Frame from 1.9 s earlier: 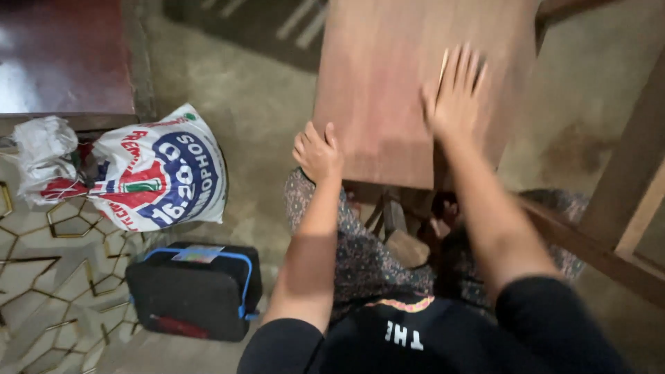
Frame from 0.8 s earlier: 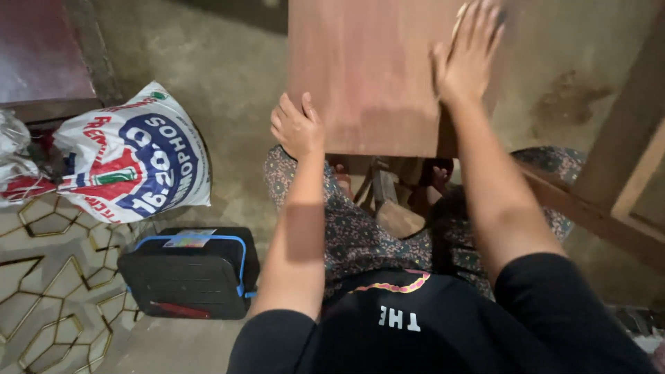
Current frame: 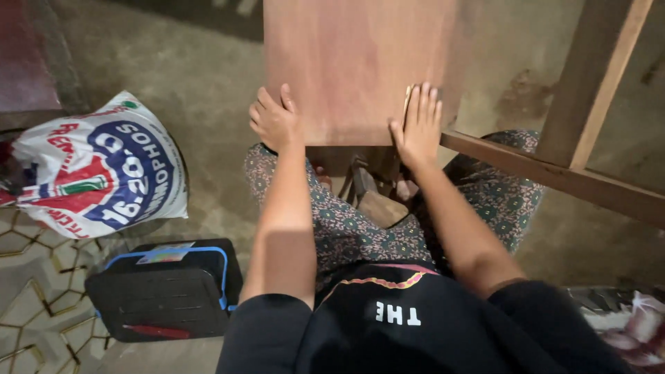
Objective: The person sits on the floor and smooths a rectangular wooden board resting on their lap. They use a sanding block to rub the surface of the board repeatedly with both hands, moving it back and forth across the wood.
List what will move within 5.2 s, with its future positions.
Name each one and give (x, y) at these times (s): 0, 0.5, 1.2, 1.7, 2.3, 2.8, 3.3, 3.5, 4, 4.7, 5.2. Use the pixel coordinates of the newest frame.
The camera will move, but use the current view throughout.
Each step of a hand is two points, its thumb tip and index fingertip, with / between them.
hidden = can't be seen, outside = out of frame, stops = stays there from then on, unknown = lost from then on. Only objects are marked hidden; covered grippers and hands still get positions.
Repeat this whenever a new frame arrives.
folded dark sandpaper: (421, 117) (466, 6) (420, 130) outside (405, 128) outside (415, 53) (408, 130) outside (399, 121) (398, 17)
right hand: (390, 116)/(416, 83) outside (390, 128)/(416, 99) outside (374, 129)/(396, 94) outside (384, 56)/(410, 18) (377, 129)/(400, 95) outside (367, 124)/(390, 85) (369, 21)/outside

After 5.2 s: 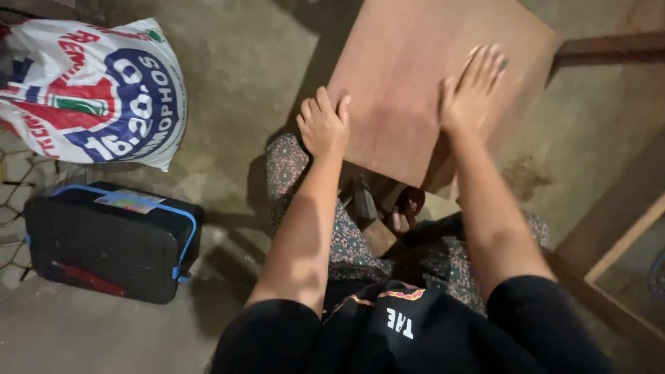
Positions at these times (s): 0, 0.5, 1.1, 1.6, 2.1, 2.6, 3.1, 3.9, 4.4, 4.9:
folded dark sandpaper: (477, 82) (486, 69) (437, 156) (520, 32) (456, 141) (444, 118) (470, 76) (393, 141) (400, 148) (437, 151)
left hand: (347, 96)/(321, 89) (350, 95)/(321, 90) (345, 98)/(319, 91) (348, 96)/(318, 89) (345, 101)/(317, 94) (346, 100)/(318, 91) (351, 97)/(321, 90) (342, 100)/(320, 92) (343, 99)/(318, 91) (349, 111)/(328, 91)
right hand: (451, 74)/(483, 48) (462, 66)/(496, 40) (412, 148)/(443, 125) (496, 18)/outside (434, 134)/(464, 111) (425, 110)/(456, 90) (449, 65)/(456, 60) (349, 130)/(372, 103) (397, 162)/(431, 151) (445, 171)/(451, 157)

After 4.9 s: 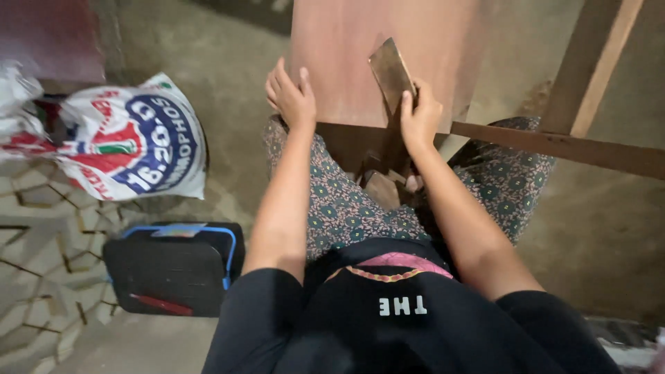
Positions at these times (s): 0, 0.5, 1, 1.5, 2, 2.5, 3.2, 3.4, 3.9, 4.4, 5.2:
folded dark sandpaper: (394, 78) (426, 74) (428, 118) outside (430, 101) outside (422, 107) (420, 102) outside (431, 100) outside
left hand: (304, 70)/(283, 60) (349, 80)/(340, 62) (356, 86)/(344, 62) (356, 81)/(343, 56) (353, 82)/(341, 57) (354, 82)/(342, 56) (352, 82)/(340, 59) (352, 83)/(340, 59) (353, 77)/(342, 54) (352, 84)/(340, 60) (355, 77)/(343, 55)
right hand: (408, 94)/(411, 79) (407, 81)/(424, 49) (398, 114)/(421, 85) outside (401, 95)/(426, 66) outside (393, 103)/(417, 73) (390, 97)/(415, 67) outside (401, 92)/(428, 63) outside

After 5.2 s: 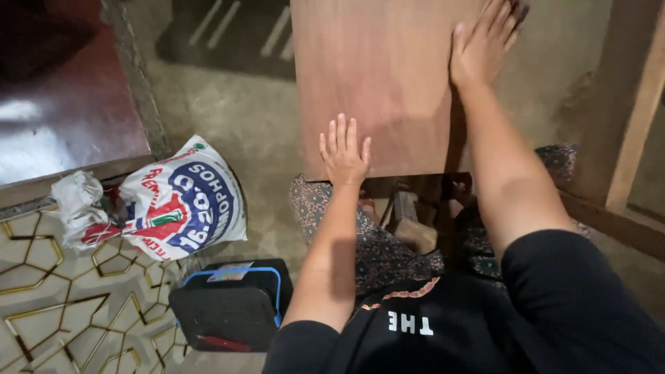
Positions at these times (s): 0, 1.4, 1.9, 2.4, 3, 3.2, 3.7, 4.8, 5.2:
folded dark sandpaper: (495, 33) (462, 122) (449, 87) (441, 113) (431, 142) (436, 59) (439, 35) outside (412, 132)
right hand: (459, 26)/outside (427, 118)/(459, 87) (411, 96)/(439, 59) unknown

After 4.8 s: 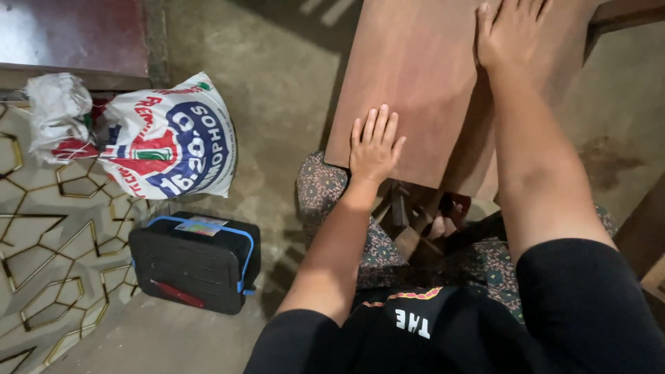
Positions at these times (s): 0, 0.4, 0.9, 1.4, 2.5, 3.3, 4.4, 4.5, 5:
folded dark sandpaper: (519, 16) (457, 144) (456, 127) (501, 26) (505, 13) (470, 161) (474, 181) (472, 185) (516, 45)
right hand: (482, 1)/outside (424, 151)/(451, 117) (424, 127)/(451, 95) (468, 13)/outside (467, 11)/outside (436, 156)/(465, 127) (444, 174)/(478, 150) (439, 180)/(472, 157) (479, 39)/(518, 7)

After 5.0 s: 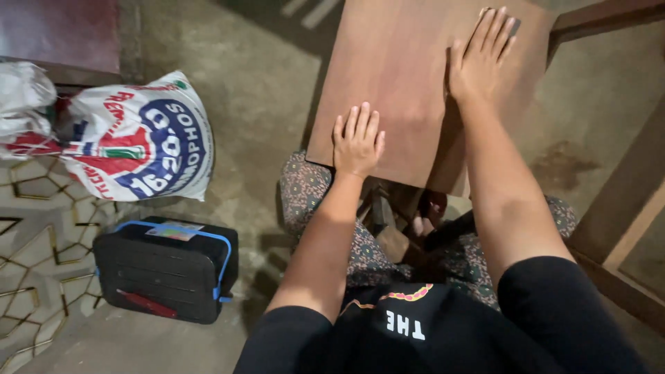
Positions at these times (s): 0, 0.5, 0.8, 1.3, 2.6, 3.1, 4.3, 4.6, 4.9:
folded dark sandpaper: (489, 49) (416, 91) (416, 91) outside (394, 4) (409, 10) (392, 35) outside (378, 54)
left hand: (383, 131)/(377, 112) (381, 132)/(375, 112) (394, 120)/(390, 97) (459, 18)/outside (436, 19)/outside (443, 37)/outside (431, 66)/(412, 7) (449, 18)/outside (415, 84)/(404, 30)
right hand: (456, 42)/(491, 14) (456, 83)/(488, 59) stops

